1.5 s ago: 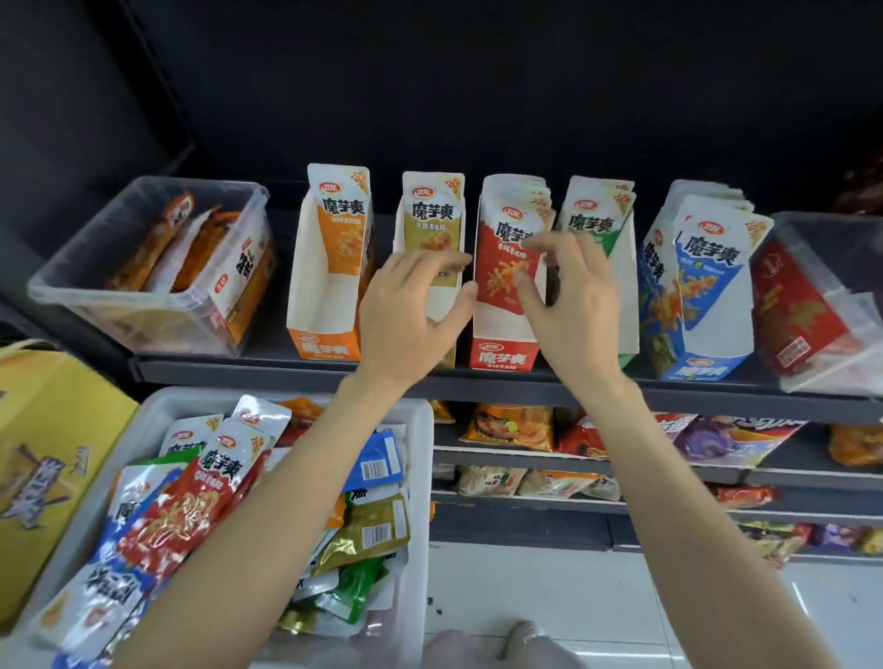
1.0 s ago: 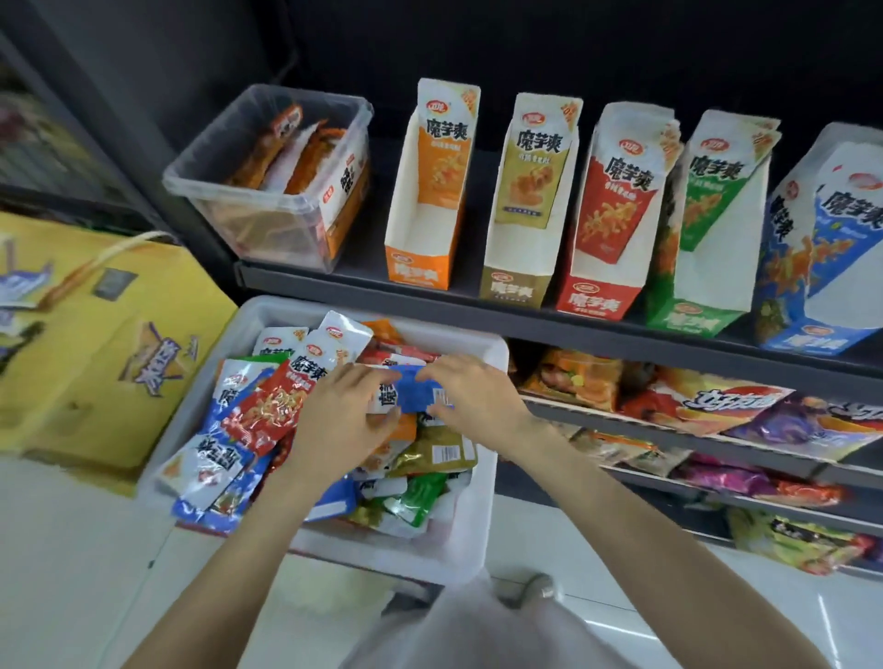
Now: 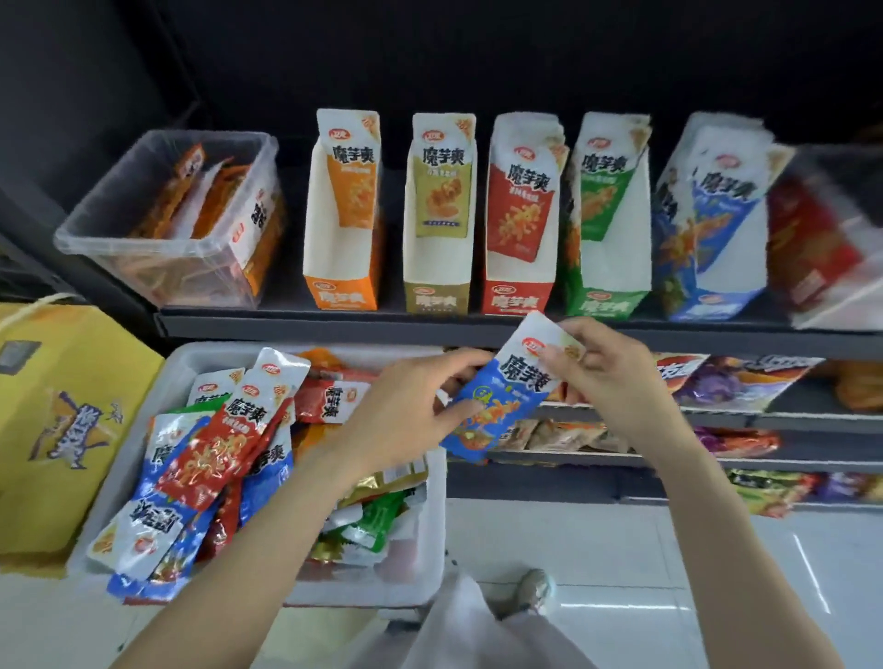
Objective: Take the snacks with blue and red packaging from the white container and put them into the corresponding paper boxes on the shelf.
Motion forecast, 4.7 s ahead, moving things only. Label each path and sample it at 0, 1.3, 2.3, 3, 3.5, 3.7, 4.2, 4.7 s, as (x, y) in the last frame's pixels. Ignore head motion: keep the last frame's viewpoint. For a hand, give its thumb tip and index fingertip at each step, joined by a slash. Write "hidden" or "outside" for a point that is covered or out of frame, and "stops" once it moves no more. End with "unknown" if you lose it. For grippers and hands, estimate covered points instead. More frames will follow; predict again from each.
blue snack packet: (508, 388) (715, 213) (730, 212) stops
red snack packet: (331, 400) (331, 400) (335, 398) (421, 394) (575, 176) (526, 199) (526, 198) (523, 204)
left hand: (481, 400)/(498, 357) (701, 256)/(699, 230) (334, 430)/(320, 391) (411, 383)/(409, 375) (502, 269)/(494, 244) (496, 284)/(489, 264) (493, 267)/(490, 249) (347, 413)/(341, 388)
right hand: (537, 350)/(539, 345) (776, 186)/(793, 163) (353, 391)/(343, 388) (448, 348)/(448, 343) (621, 129)/(629, 129) (547, 150)/(557, 132) (555, 194)/(575, 157) (378, 434)/(364, 407)

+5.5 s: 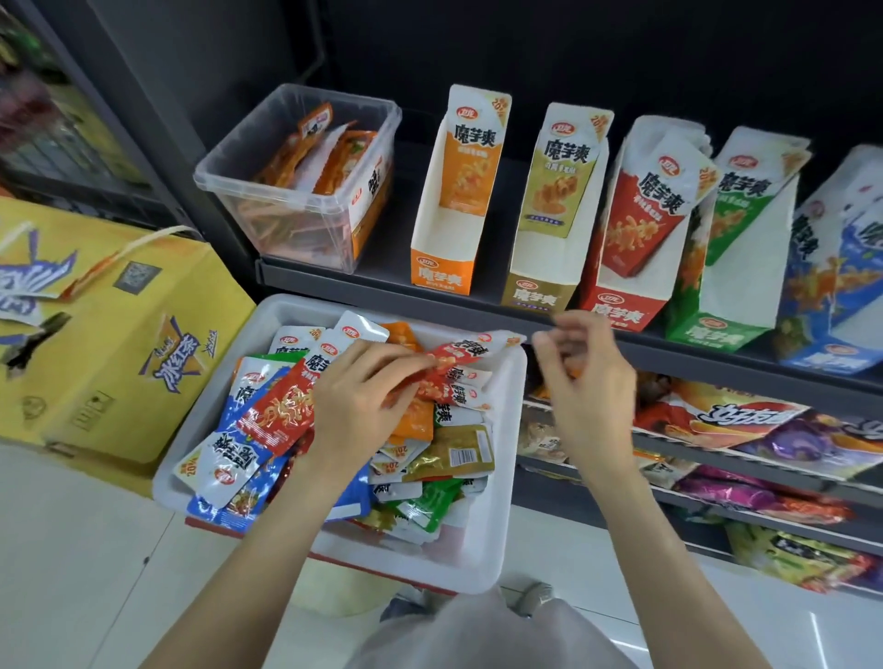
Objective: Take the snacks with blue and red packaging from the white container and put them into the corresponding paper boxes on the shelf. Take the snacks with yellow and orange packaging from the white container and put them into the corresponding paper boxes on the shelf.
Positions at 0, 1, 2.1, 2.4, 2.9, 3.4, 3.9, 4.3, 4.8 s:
red snack packet: (462, 359) (775, 182) (648, 214) stops
yellow snack packet: (450, 452) (450, 452) (450, 452) (429, 462) (490, 348) (556, 323) (580, 138) (563, 180) (560, 183)
left hand: (424, 363)/(424, 351) (611, 283)/(616, 265) (448, 412)/(446, 382) (417, 444)/(420, 422) (421, 354)/(425, 332) (534, 337)/(547, 298) (528, 252)/(522, 199) (527, 254)/(522, 201) (418, 354)/(416, 333)
right hand: (535, 331)/(546, 317) outside (476, 423)/(467, 396) (448, 469)/(436, 448) (519, 380)/(512, 370) (585, 311)/(602, 275) (629, 87)/(625, 69) (615, 108)/(611, 88) (454, 369)/(450, 358)

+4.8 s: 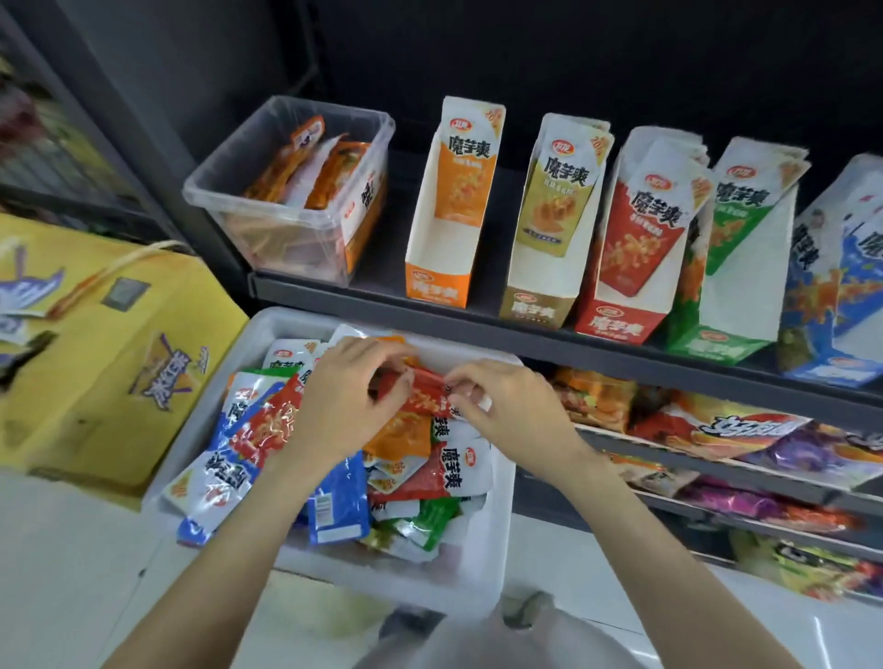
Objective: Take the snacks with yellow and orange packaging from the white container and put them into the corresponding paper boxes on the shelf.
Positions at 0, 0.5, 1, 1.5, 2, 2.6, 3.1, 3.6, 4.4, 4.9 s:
orange snack packet: (403, 435) (393, 431) (434, 376) (516, 285) (475, 127) (461, 170) stops
orange snack packet: hidden hidden hidden (394, 430) (394, 430) (394, 430) (394, 430) (403, 429) (436, 394) (450, 281)
left hand: (413, 372)/(411, 348) (411, 441)/(397, 406) (428, 401)/(415, 364) (443, 303)/(426, 247) (417, 242)/(411, 192) (411, 234)/(411, 198) (400, 414)/(402, 376) (394, 415)/(391, 419) (438, 474)/(438, 422) (432, 295)/(429, 233)
right hand: (451, 386)/(446, 375) (424, 420)/(421, 416) (474, 448)/(464, 419) (574, 279)/(581, 263) (505, 74)/(514, 53) (486, 134)/(492, 108) (423, 423)/(419, 389) (442, 424)/(428, 401) (453, 383)/(485, 339) (480, 251)/(486, 225)

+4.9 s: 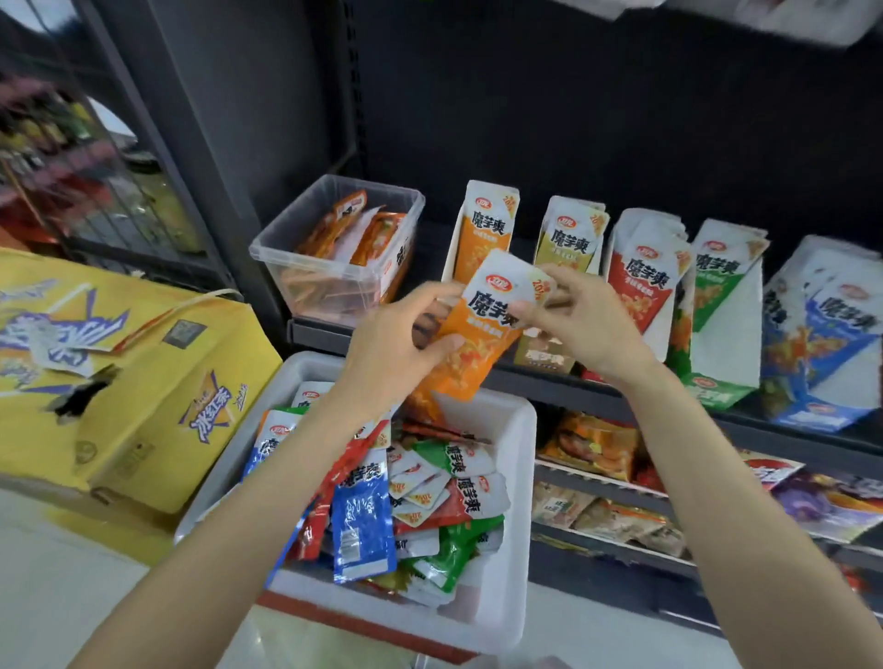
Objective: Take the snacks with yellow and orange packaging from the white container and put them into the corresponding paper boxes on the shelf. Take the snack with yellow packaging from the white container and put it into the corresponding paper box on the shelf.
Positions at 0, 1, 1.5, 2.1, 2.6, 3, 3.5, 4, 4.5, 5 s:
orange snack packet: (477, 327) (484, 247) stops
yellow snack packet: hidden hidden hidden (424, 420) (439, 386) (565, 319) (587, 233) (563, 254) stops
left hand: (466, 337)/(465, 286) (442, 290)/(433, 244) (413, 482)/(421, 435) (391, 384)/(399, 394) (420, 362)/(425, 378) (524, 337)/(529, 321) (537, 313)/(530, 257) (534, 317)/(536, 265) (444, 393)/(450, 372) (414, 493)/(423, 434)
right hand: (508, 301)/(511, 281) (505, 233)/(507, 210) (437, 508)/(432, 449) (472, 445)/(474, 409) (446, 410)/(462, 387) (566, 309)/(613, 260) (624, 208)/(626, 208) (606, 221)/(611, 197) (459, 447)/(451, 425) (417, 472)/(437, 440)

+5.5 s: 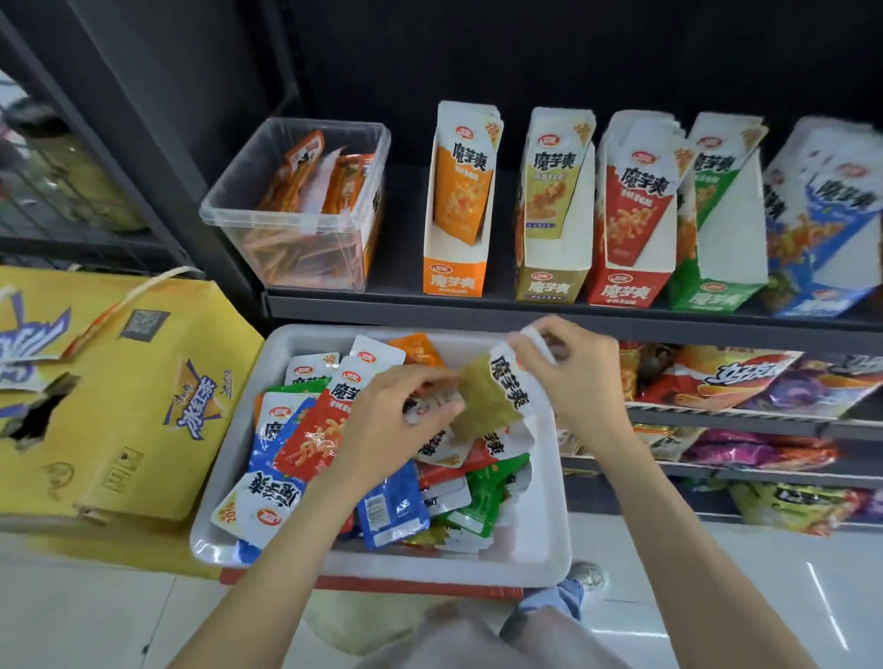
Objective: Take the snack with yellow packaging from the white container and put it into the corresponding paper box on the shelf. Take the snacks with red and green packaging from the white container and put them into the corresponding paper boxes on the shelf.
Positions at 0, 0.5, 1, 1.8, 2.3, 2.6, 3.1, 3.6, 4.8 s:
yellow snack packet: (499, 383) (492, 367) (653, 138) (558, 182) (558, 182) (558, 182) (558, 182) (558, 182) hidden
yellow snack packet: hidden hidden (452, 435) (452, 435) (448, 442) (450, 391) (473, 385) (624, 189) (557, 195)
left hand: (463, 401)/(459, 372) (474, 362)/(482, 347) (542, 209)/(531, 167) (532, 238)/(538, 200) (467, 475)/(456, 417) (444, 415)/(431, 357) (442, 379)/(453, 366) (526, 220)/(517, 179) (492, 292)/(493, 277)
right hand: (513, 330)/(520, 347) (560, 317)/(551, 318) (713, 93)/(711, 97) (603, 172)/(616, 155) (467, 469)/(451, 428) (477, 368)/(479, 382) (506, 339)/(498, 344) (676, 186)/(685, 179) (549, 316)/(546, 298)

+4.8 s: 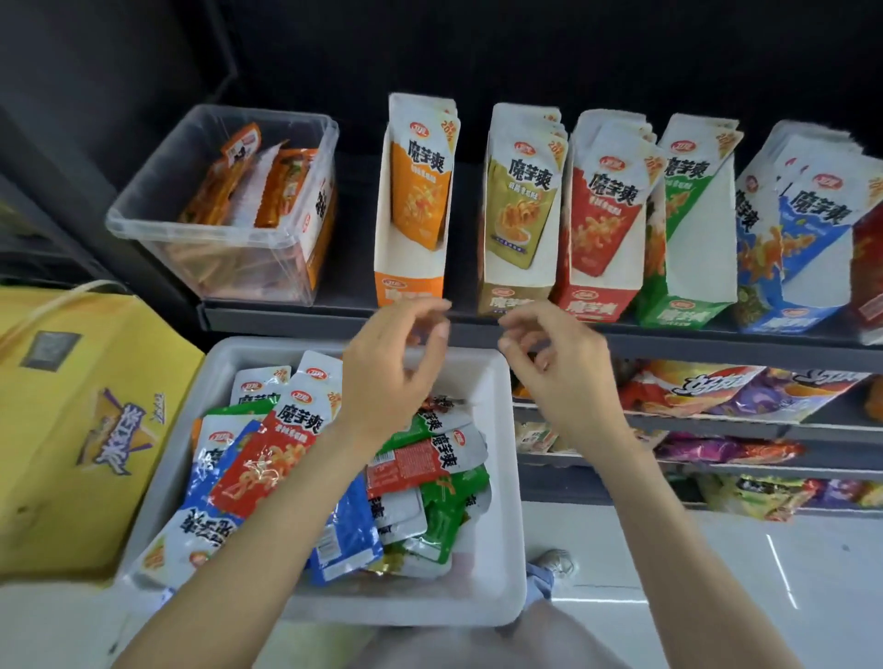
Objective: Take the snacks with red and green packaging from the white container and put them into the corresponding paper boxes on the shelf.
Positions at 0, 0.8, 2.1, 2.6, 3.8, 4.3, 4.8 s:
red snack packet: (425, 459) (420, 411) (607, 209) stops
green snack packet: (455, 487) (455, 487) (455, 487) (435, 456) (474, 422) (839, 295) (721, 176)
left hand: (442, 318)/(445, 299) (386, 406)/(392, 390) (576, 285)/(575, 265) (416, 429)/(412, 394) (461, 438)/(474, 398) (663, 308)/(664, 280) (670, 292)/(654, 294)
right hand: (506, 341)/(502, 323) (471, 362)/(487, 323) (655, 193)/(695, 157) (437, 470)/(423, 424) (512, 399)/(542, 325) outside (756, 147)/(761, 135)

